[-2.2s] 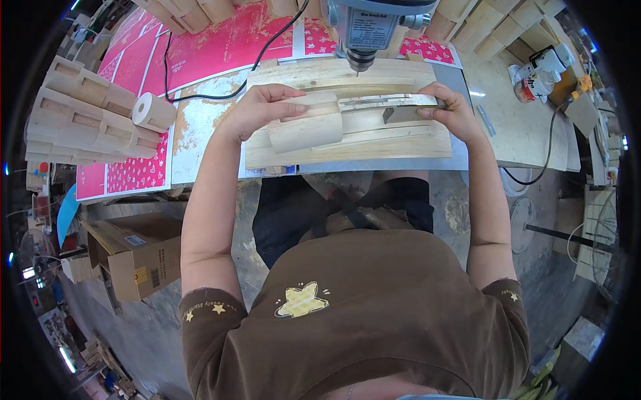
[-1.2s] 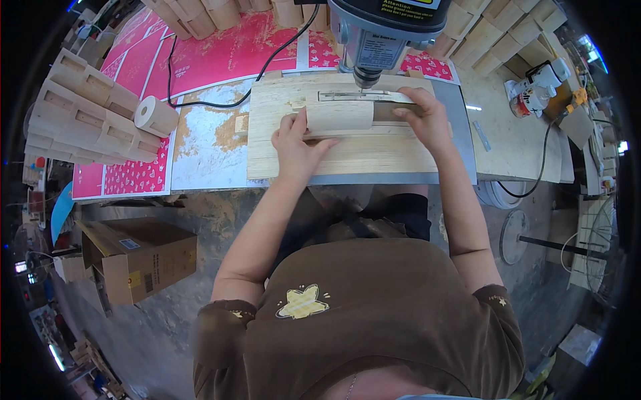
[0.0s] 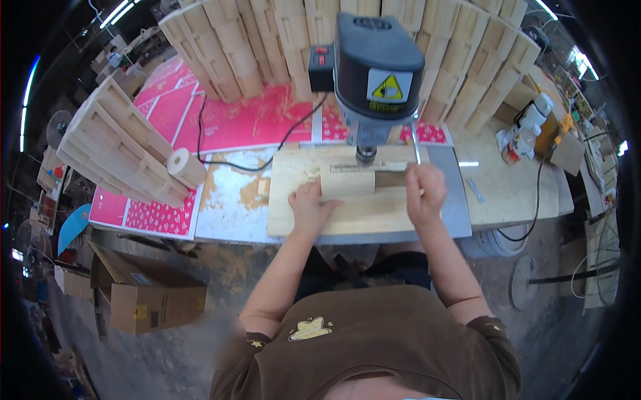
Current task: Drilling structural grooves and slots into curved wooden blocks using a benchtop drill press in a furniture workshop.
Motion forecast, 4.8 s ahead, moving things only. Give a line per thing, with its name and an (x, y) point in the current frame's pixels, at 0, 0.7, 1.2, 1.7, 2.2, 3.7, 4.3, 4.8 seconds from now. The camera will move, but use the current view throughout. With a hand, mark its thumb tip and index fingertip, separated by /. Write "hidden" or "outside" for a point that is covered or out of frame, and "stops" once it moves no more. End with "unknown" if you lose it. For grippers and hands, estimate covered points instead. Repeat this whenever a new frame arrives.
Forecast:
slotted wooden cylinder block: (348, 178) (367, 176) (367, 177) (366, 178) (360, 180) (347, 178) stops
wooden jig with metal bracket: (382, 181) (401, 180) (398, 180) (400, 181) (395, 184) (382, 181) stops
drill press feed lever with red knob: (416, 148) (418, 90) (413, 140) (420, 86) (421, 78) hidden hidden (422, 134)
left hand: (338, 204)/(323, 176) (356, 204)/(344, 175) (356, 203)/(339, 173) (356, 202)/(344, 179) (343, 200)/(337, 186) (339, 207)/(318, 178) stops
right hand: (411, 172)/(409, 167) (424, 49)/(422, 63) (406, 169)/(404, 168) (419, 48)/(421, 52) (406, 182)/(411, 166) (392, 178)/(391, 159) (450, 57)/(446, 51) (422, 160)/(422, 158)

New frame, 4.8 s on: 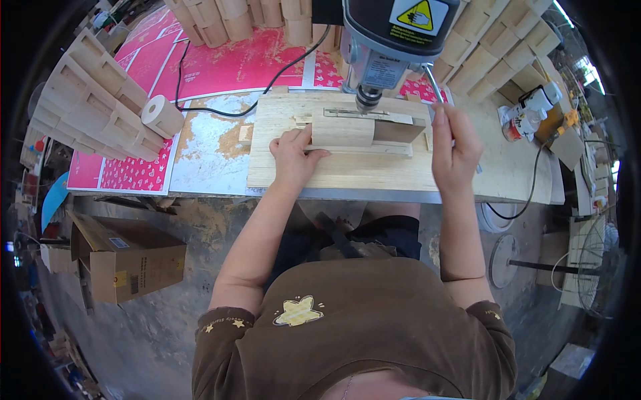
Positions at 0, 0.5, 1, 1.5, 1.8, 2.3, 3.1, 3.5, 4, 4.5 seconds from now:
slotted wooden cylinder block: (344, 126) (344, 130) (362, 126) (364, 128) (367, 128) (358, 128) (332, 149) (358, 128) (343, 126) (337, 126)
wooden jig with metal bracket: (383, 133) (382, 136) (401, 133) (399, 136) (404, 136) (397, 137) (378, 153) (395, 138) (382, 134) (377, 132)
drill press feed lever with red knob: (435, 86) (435, 90) (444, 59) (424, 94) (451, 40) hidden hidden hidden hidden (439, 57)
left hand: (325, 155)/(314, 126) (326, 158)/(314, 130) (344, 154)/(334, 125) (346, 155)/(337, 126) (348, 154)/(339, 127) (340, 150)/(333, 133) (313, 132)/(307, 150) (346, 164)/(328, 130) (328, 156)/(315, 123) (326, 154)/(314, 123)
right hand: (435, 112)/(435, 110) (439, 103)/(440, 105) (458, 39)/(453, 45) (415, 122)/(414, 121) (454, 6)/(454, 11) (409, 134)/(413, 117) (401, 149)/(403, 134) (407, 137)/(409, 118) (411, 106)/(420, 88) (458, 41)/(459, 41)

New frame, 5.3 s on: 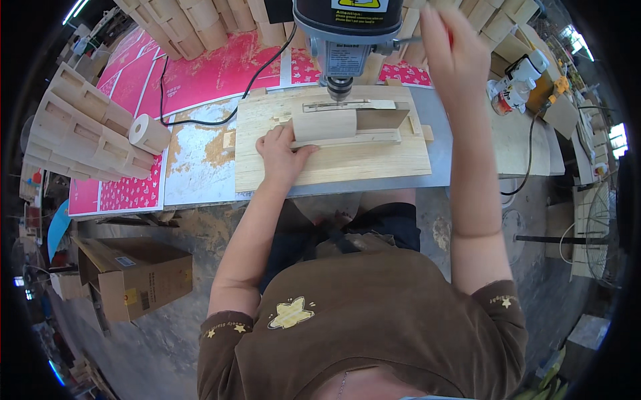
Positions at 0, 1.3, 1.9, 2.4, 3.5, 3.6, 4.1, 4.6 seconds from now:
slotted wooden cylinder block: (324, 119) (355, 115) (254, 135) (134, 113) (128, 115) stops
slotted wooden cylinder block: hidden hidden hidden hidden (436, 92) (436, 122) (276, 144) (302, 151)
wooden jig with metal bracket: (366, 121) (395, 120) (378, 147) (374, 149) stops
drill press feed lever with red knob: (411, 40) hidden hidden hidden (402, 16) (402, 16) hidden hidden
left hand: (317, 150)/(300, 120) (342, 141)/(328, 118) (246, 159)/(231, 137) (135, 115)/(122, 104) (329, 167)/(319, 139) (352, 170)/(347, 145) (263, 161)/(257, 142) (292, 156)/(288, 152)
right hand: (424, 17)/(426, 24) outside (415, 144)/(412, 129) (431, 136)/(430, 116) (459, 91)/(468, 79) (467, 128)/(473, 101) (390, 148)/(402, 118) (388, 142)/(393, 124)

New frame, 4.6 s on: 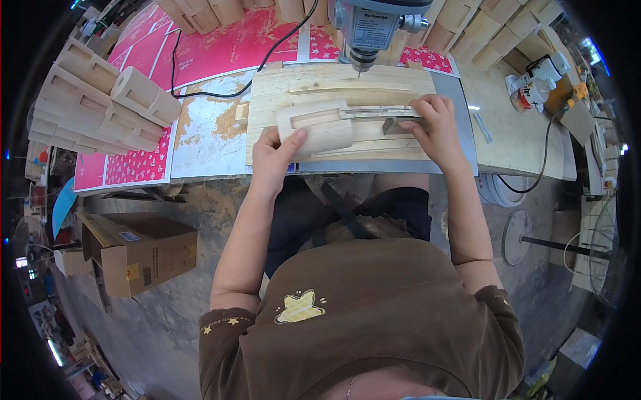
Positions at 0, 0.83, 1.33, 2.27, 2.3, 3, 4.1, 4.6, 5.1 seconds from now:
slotted wooden cylinder block: (314, 127) (339, 95) (337, 98) (335, 103) (337, 104) (360, 97) (340, 100) (296, 119) (360, 108)
wooden jig with metal bracket: (386, 128) (383, 101) (379, 102) (375, 107) (377, 107) (400, 104) (385, 107) (378, 120) (400, 116)
left hand: (305, 132)/(300, 128) (330, 130)/(307, 94) (328, 129)/(309, 96) (327, 133)/(310, 101) (328, 133)/(312, 101) (346, 126)/(328, 95) (325, 125)/(314, 110) (272, 103)/(274, 120) (332, 110)/(319, 107)
right hand: (403, 123)/(409, 105) (385, 102)/(406, 71) outside (431, 56)/(433, 60) (437, 31)/(440, 40) (422, 81)/(418, 80) (408, 105)/(412, 88) (407, 115)/(411, 96) (410, 114)/(414, 95)

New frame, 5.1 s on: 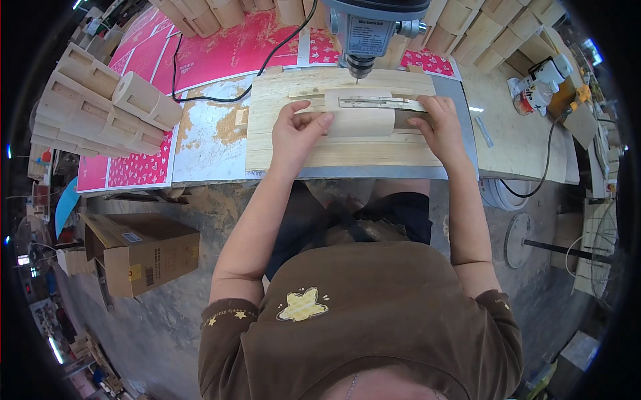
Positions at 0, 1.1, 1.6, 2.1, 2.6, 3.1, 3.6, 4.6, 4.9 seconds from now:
slotted wooden cylinder block: (360, 113) (336, 103) (340, 100) (365, 100) (364, 100) (359, 104) (359, 103) (353, 111) (343, 101)
wooden jig with metal bracket: (402, 120) (379, 107) (383, 105) (407, 107) (403, 105) (400, 109) (400, 108) (396, 118) (385, 106)
drill press feed lever with red knob: hidden (436, 14) (424, 58) (424, 58) (424, 58) (423, 18) (426, 2) hidden hidden
left hand: (331, 115)/(319, 112) (325, 135)/(310, 103) (327, 132)/(312, 101) (350, 131)/(334, 98) (349, 128)/(334, 96) (348, 130)/(335, 104) (341, 128)/(332, 107) (323, 102)/(318, 112) (339, 140)/(314, 104)
right hand: (412, 119)/(416, 100) outside (410, 89)/(411, 81) outside (417, 87)/(413, 84) outside (410, 107)/(410, 86) (406, 118)/(406, 96) (396, 106)/(391, 81)

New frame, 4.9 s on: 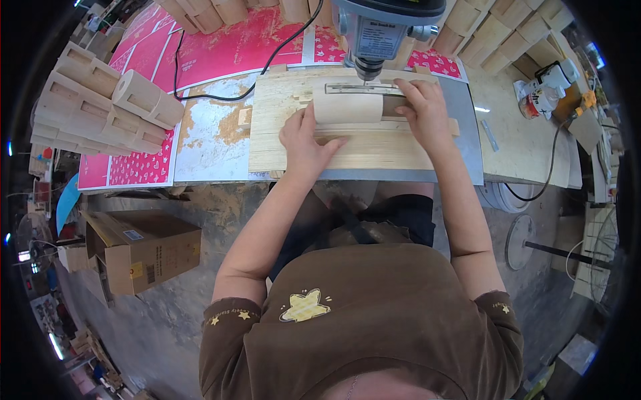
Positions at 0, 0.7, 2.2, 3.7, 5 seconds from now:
slotted wooden cylinder block: (348, 102) (344, 101) (366, 101) (196, 110) (116, 61)
wooden jig with metal bracket: (391, 108) (388, 108) (409, 108) (385, 135) (390, 137)
drill press feed lever with red knob: hidden hidden (434, 58) outside outside
left hand: (344, 142)/(318, 105) (331, 133)/(311, 103) (349, 131)/(333, 101) (199, 123)/(185, 105) (287, 146)/(275, 111)
right hand: (401, 108)/(398, 83) outside (435, 90)/(430, 86) (425, 134)/(423, 114) (387, 49)/(397, 30)

